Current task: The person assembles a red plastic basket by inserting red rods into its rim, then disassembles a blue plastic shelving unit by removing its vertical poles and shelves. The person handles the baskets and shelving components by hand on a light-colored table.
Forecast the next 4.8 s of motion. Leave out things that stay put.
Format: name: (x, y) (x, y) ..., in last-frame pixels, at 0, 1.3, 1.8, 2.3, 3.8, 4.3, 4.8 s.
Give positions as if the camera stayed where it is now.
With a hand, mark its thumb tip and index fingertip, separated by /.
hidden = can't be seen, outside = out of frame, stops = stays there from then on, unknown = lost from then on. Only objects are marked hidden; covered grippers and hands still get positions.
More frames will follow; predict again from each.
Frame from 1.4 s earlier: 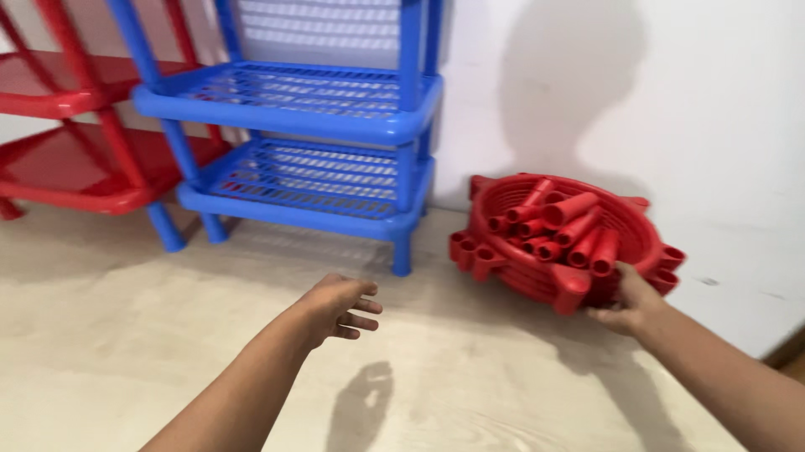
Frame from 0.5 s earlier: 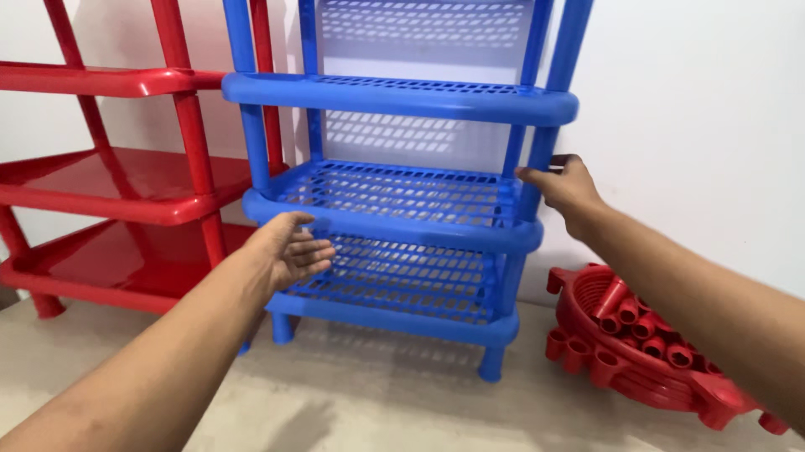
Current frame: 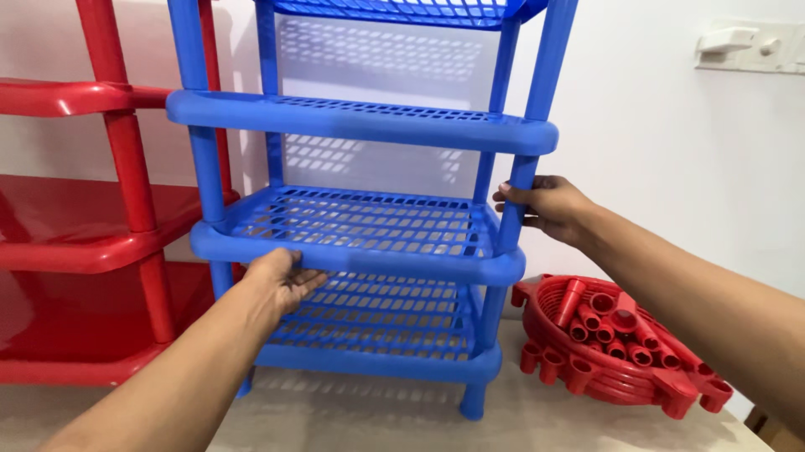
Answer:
blue plastic shelving unit: (365, 201) (652, 416) outside outside outside outside outside
blue perforated shelf tray: (402, 8) outside hidden hidden hidden hidden hidden
blue plastic pole: (186, 40) outside outside hidden hidden hidden hidden
blue plastic pole: (503, 69) outside outside outside hidden hidden hidden
blue plastic pole: (267, 50) outside outside outside outside hidden hidden
blue plastic pole: (551, 56) outside outside outside outside outside outside
left hand: (299, 251)/(310, 247) outside (799, 220)/(537, 191) (772, 218)/(585, 227) outside/(571, 185) outside/(549, 191) (728, 228)/(501, 165)
right hand: (504, 188)/(505, 189) (802, 141)/(696, 211) unknown

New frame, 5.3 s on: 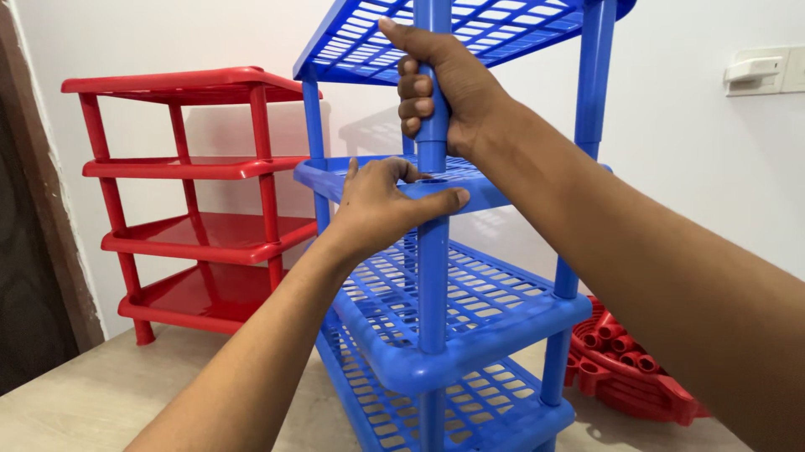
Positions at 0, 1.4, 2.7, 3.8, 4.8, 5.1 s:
blue plastic shelving unit: (440, 264) (435, 272) (417, 266) (383, 268) (378, 295) (374, 302)
blue perforated shelf tray: (459, 28) (431, 59) (429, 56) (381, 51) (363, 21) (358, 18)
blue plastic pole: (313, 119) hidden (452, 132) (512, 116) hidden hidden
blue plastic pole: (594, 78) (589, 105) (395, 106) (179, 115) (180, 88) (180, 88)
blue plastic pole: hidden (434, 129) (554, 121) (569, 95) (557, 74) (549, 69)
blue plastic pole: (433, 78) (350, 107) (262, 109) (250, 114) (301, 117) (301, 117)
left hand: (464, 202)/(422, 194) (361, 202)/(282, 193) (402, 143)/(399, 148) (426, 191)/(412, 162) (575, 188)/(503, 173) (571, 193)/(505, 182)
right hand: (381, 18)/(414, 64) (597, 167)/(586, 175) (531, 158)/(511, 174) (574, 141)/(582, 131) (523, 8)/(545, 35) outside/(548, 10)

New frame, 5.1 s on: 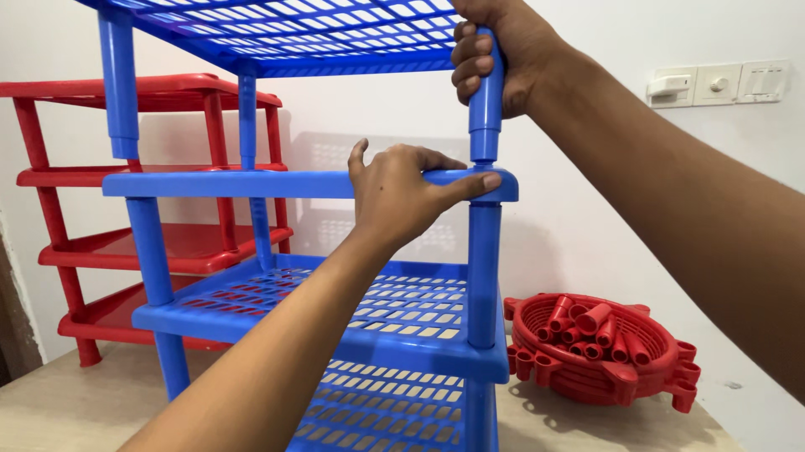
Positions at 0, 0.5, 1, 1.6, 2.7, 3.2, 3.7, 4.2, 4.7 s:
blue plastic shelving unit: (327, 295) (335, 294) (340, 301) (416, 297) (327, 320) (320, 319) (322, 326) stops
blue perforated shelf tray: (308, 30) (322, 34) (327, 38) (388, 54) (313, 65) (359, 49) (377, 105) (370, 123) (370, 123)
blue plastic pole: hidden hidden (497, 112) (557, 94) (409, 105) (442, 30) (440, 132) (447, 132) (451, 161)
blue plastic pole: (119, 83) (119, 83) (135, 96) (283, 112) (296, 154) stops
blue plastic pole: (485, 82) (485, 85) (457, 86) (330, 94) (165, 104) (280, 83) (373, 105) stops
blue plastic pole: (248, 119) (248, 119) (264, 125) (390, 127) hidden hidden hidden hidden hidden
left hand: (503, 190)/(450, 183) (349, 155)/(285, 202) (325, 165)/(310, 170) (277, 136)/(279, 176) (426, 196)/(380, 186) (427, 193)/(377, 191) (380, 156)/(334, 124) (383, 144)/(379, 139) (281, 124)/(264, 113)
right hand: outside/(479, 30) (524, 106)/(526, 127) (504, 151)/(528, 176) (515, 117)/(530, 145) (373, 84)/(395, 105) outside (398, 116)/(409, 133) (404, 122)/(422, 133) (404, 159)/(424, 170)

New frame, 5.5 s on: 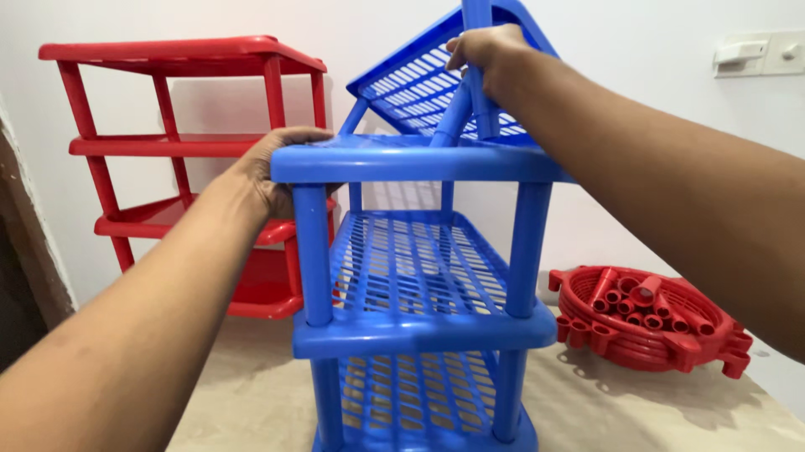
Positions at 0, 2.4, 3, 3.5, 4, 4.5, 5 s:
blue plastic shelving unit: (421, 295) (507, 279) stops
blue perforated shelf tray: (440, 82) (234, 166) (182, 316) (200, 375) (252, 367) (255, 364) (180, 363)
blue plastic pole: (481, 63) hidden (285, 204) (263, 365) (342, 406) (237, 407) (237, 407)
blue plastic pole: (355, 117) (160, 364) outside outside (281, 448) (282, 439) (175, 418)
blue plastic pole: (455, 110) hidden (324, 205) (306, 260) (333, 257) (331, 255) (246, 273)
left hand: (331, 128)/(347, 153) (178, 217)/(171, 199) (169, 298)/(177, 293) (230, 304)/(224, 299) (281, 294)/(283, 291) (285, 290)/(288, 283) (241, 281)/(237, 301)

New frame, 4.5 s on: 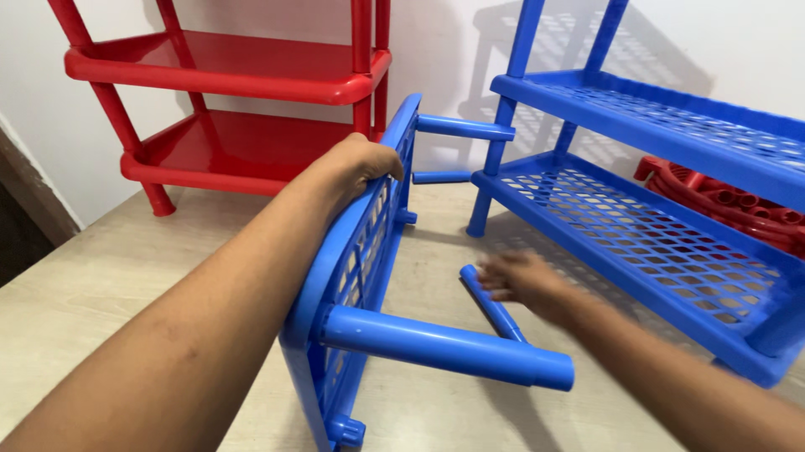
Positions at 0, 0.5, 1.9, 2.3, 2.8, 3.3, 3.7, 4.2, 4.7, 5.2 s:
blue perforated shelf tray: (365, 264) (368, 278) (362, 283) (362, 281) (330, 289) (333, 283) (321, 292) (296, 267) (284, 182) (293, 174)
blue plastic pole: (447, 349) (465, 371) (442, 386) (411, 387) (524, 325) (523, 326) (516, 331) stops
blue plastic pole: (465, 128) (475, 145) (494, 158) (499, 157) (443, 139) (441, 140) (441, 136) (504, 89) outside outside
left hand: (399, 174)/(387, 165) (386, 159)/(356, 189) (382, 218)/(370, 236) (364, 216)/(354, 232) (308, 208)/(311, 222) (306, 213)/(309, 226) (269, 228)/(280, 240) (182, 267)/(202, 277) (242, 112)/(270, 160) outside
right hand: (485, 264)/(483, 266) (400, 387)/(388, 347) (391, 367)/(419, 364) (418, 371)/(427, 384) (537, 349)/(543, 331) (548, 352)/(546, 307) (519, 286)/(543, 267) (563, 63)/(532, 97) outside outside

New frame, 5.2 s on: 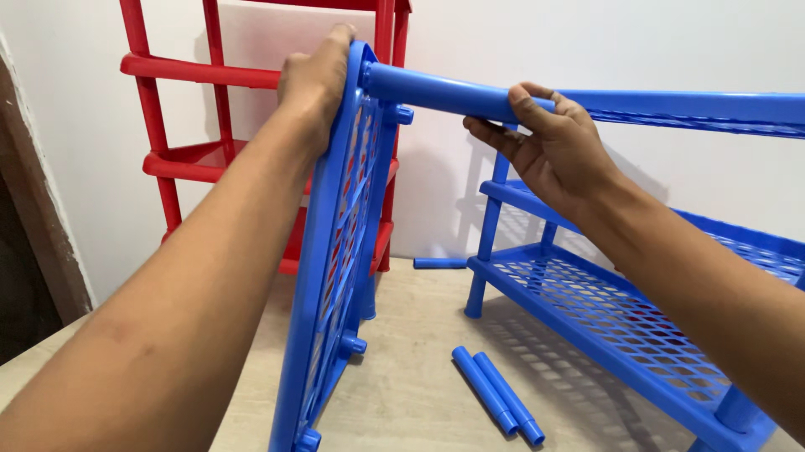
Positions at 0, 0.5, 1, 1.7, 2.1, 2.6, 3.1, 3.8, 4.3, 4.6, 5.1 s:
blue perforated shelf tray: (337, 245) (344, 253) (338, 249) (337, 247) (340, 240) (436, 217) (267, 382) (261, 380) (252, 403) stops
blue plastic pole: (484, 390) (484, 390) (484, 390) (484, 390) (484, 390) (484, 390) (484, 390) (484, 390) (471, 390) (461, 372) (353, 378)
blue plastic pole: (508, 398) (508, 398) (508, 398) (508, 398) (508, 398) (508, 398) (508, 398) (508, 398) (491, 393) (480, 376) (370, 383)
blue plastic pole: (459, 97) (456, 136) (431, 142) (457, 200) (538, 376) (531, 406) (529, 411) (521, 392) (508, 395) (495, 378) (389, 394)
left hand: (345, 26)/(358, 83) (368, 74)/(394, 111) (343, 74)/(354, 114) (333, 68)/(338, 108) (346, 77)/(368, 124) (431, 229)/(425, 252) outside/(351, 437) (445, 428)/(412, 381) (491, 382)/(456, 387) (482, 372)/(461, 371) (376, 391)/(374, 379)
right hand: (517, 90)/(507, 91) (489, 122)/(457, 122) (461, 157)/(447, 133) (491, 243)/(500, 221) (553, 401)/(565, 394) (553, 442)/(566, 413) (550, 447)/(558, 426) (534, 402)/(543, 406) (490, 369)/(503, 384) (478, 356)/(478, 369) (385, 376)/(380, 379)

